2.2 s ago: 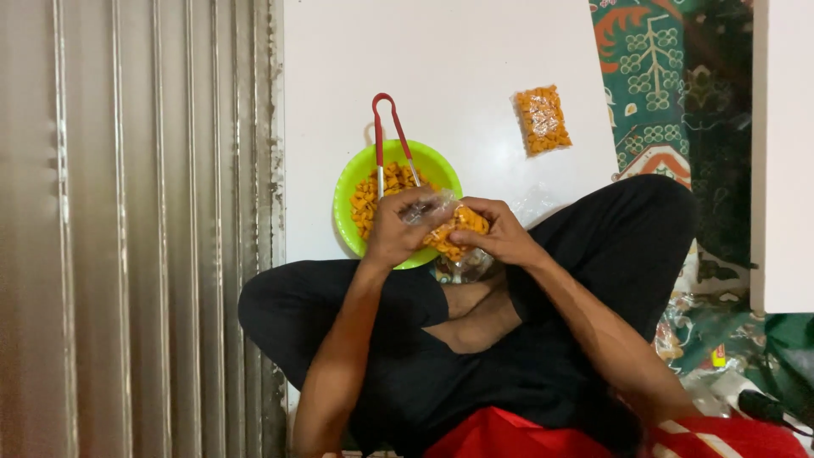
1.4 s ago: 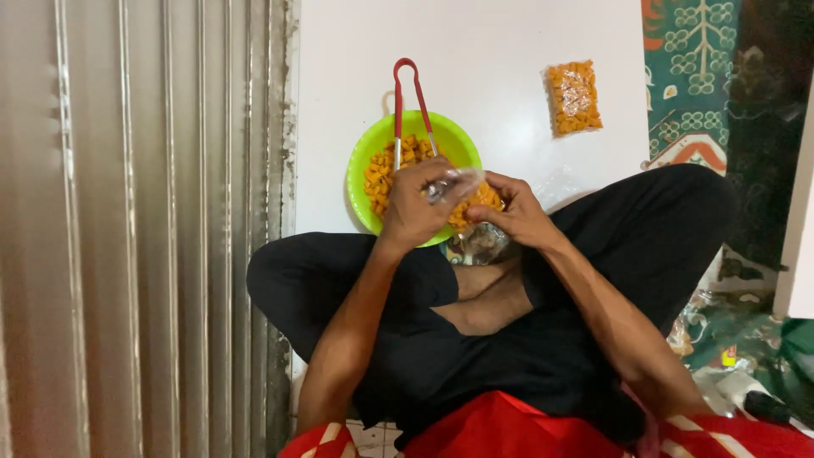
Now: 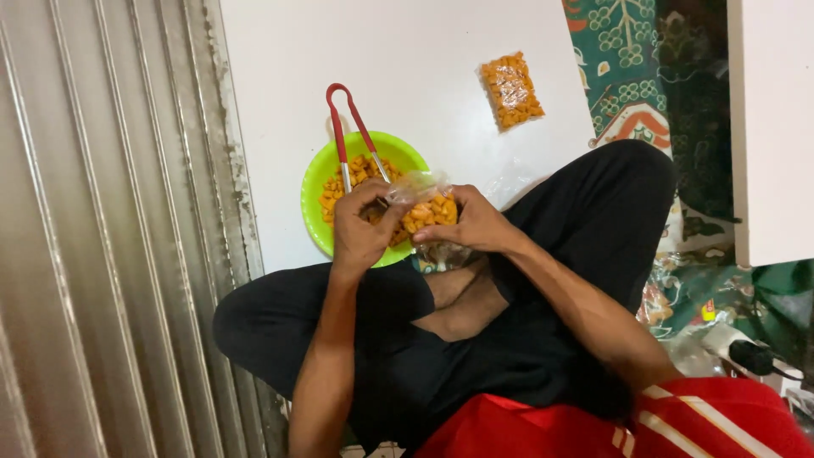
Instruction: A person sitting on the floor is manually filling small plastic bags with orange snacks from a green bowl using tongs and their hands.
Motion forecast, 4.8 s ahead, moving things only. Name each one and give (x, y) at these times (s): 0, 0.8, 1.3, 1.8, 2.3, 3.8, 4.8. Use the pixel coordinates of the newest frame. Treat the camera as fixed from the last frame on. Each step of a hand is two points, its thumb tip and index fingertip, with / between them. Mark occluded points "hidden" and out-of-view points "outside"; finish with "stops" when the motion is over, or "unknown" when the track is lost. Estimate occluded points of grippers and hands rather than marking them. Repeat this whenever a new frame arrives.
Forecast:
clear plastic bag of orange snacks: (427, 210) (431, 219) (427, 220) (428, 230) (424, 227) stops
left hand: (408, 201)/(397, 205) (429, 217)/(419, 222) (421, 217)/(419, 214) (424, 220)/(420, 213) (421, 210)/(415, 204) (406, 202)/(402, 198) (418, 203)/(411, 206)
right hand: (418, 243)/(421, 215) (418, 244)/(417, 223) (419, 235)/(410, 210) (417, 234)/(411, 213) (417, 229)/(412, 222) (419, 227)/(418, 223) (416, 245)/(405, 219)

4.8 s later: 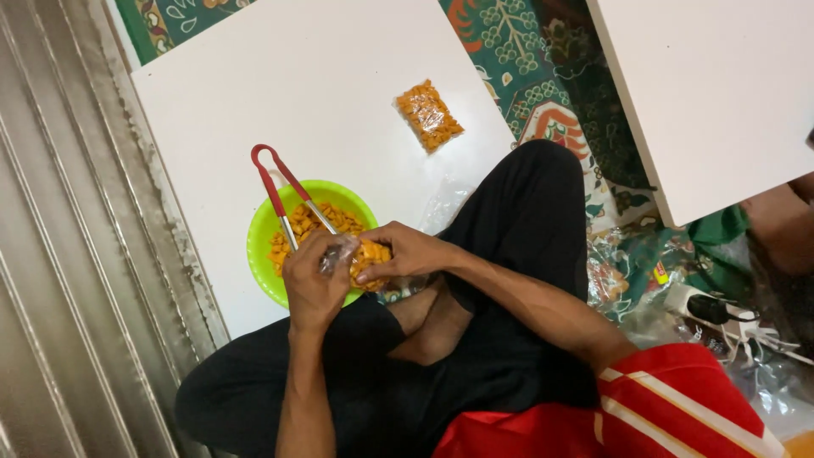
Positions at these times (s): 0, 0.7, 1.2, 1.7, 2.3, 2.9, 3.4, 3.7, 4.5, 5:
left hand: (357, 243)/(351, 247) (341, 236)/(342, 243) (349, 237)/(349, 239) (349, 239)/(344, 251) (359, 244)/(351, 236) (339, 246)/(336, 247) (341, 247)/(341, 251) (343, 240)/(345, 243) (340, 239)/(343, 242) (355, 251)/(355, 252)
right hand: (368, 282)/(353, 259) (368, 277)/(353, 259) (363, 260)/(352, 255) (365, 273)/(350, 253) (367, 275)/(350, 254) (370, 288)/(349, 262) (371, 287)/(345, 258) (366, 282)/(348, 264) (367, 274)/(350, 260) (364, 273)/(350, 268)

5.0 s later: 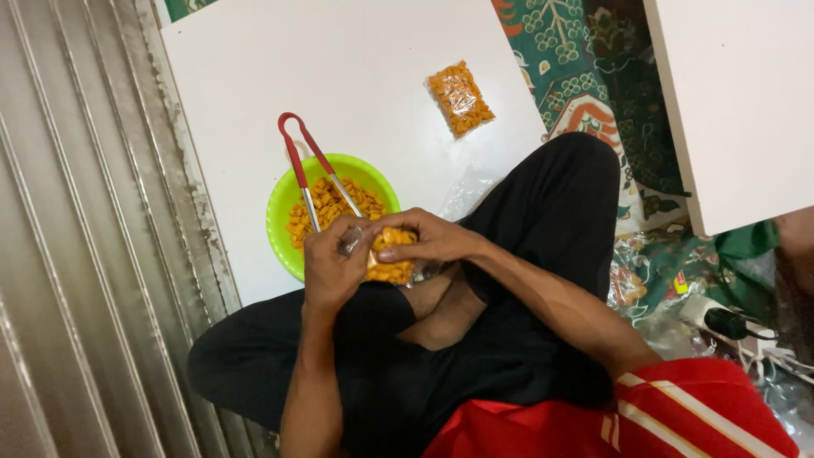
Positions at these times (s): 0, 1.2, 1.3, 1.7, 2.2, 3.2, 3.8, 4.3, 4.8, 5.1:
clear plastic bag of orange snacks: (387, 253) (389, 243) (397, 249) (392, 228) (384, 231) (388, 231) (398, 240) (399, 231) (396, 222) (407, 230)
left hand: (376, 231)/(376, 232) (371, 216)/(370, 220) (387, 227)/(389, 228) (375, 212)/(354, 197) (359, 208)/(357, 215) (368, 209)/(365, 220) (383, 222)/(369, 242) (379, 221)/(366, 234) (404, 232)/(386, 222) (417, 239)/(402, 256)
right hand: (383, 255)/(369, 248) (386, 250)/(379, 240) (387, 250)/(374, 237) (391, 207)/(385, 214) (391, 206)/(400, 229) (389, 216)/(390, 211) (398, 214)/(395, 215) (395, 210)/(401, 207) (401, 207)/(379, 178) (404, 197)/(385, 198)

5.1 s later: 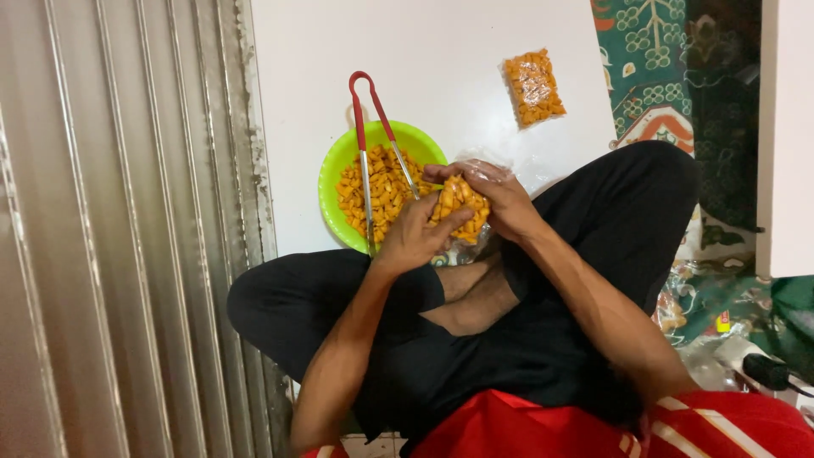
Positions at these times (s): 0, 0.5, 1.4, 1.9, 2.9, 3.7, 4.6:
clear plastic bag of orange snacks: (460, 206) (459, 206) (451, 215) (423, 184) (459, 195) (460, 206) (464, 185)
left hand: (470, 216)/(450, 231) (461, 216)/(453, 216) (468, 223)/(453, 216) (436, 210)/(420, 175) (450, 206)/(433, 199) (448, 208)/(446, 201) (453, 179)/(459, 172)
right hand: (466, 171)/(445, 170) (468, 170)/(439, 168) (455, 183)/(417, 182) (437, 201)/(432, 181) (457, 230)/(444, 193) (453, 249)/(447, 212) (464, 175)/(479, 160)

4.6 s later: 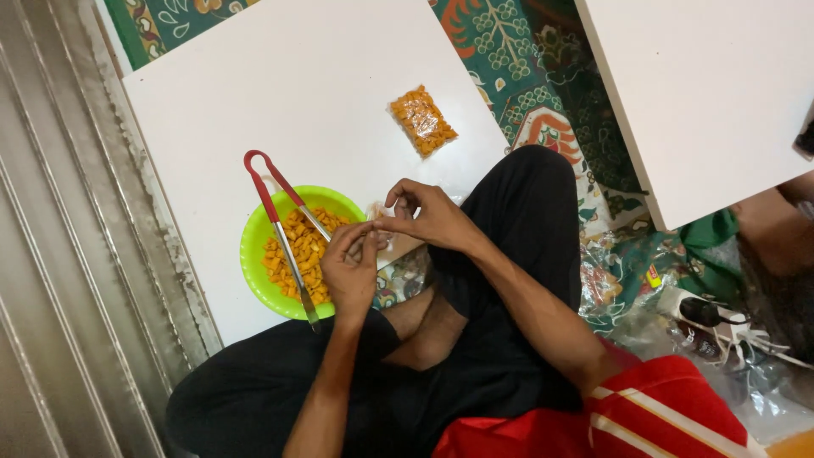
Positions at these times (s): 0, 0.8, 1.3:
left hand: (369, 232)/(373, 224) (351, 231)/(346, 217) (373, 225)/(358, 228)

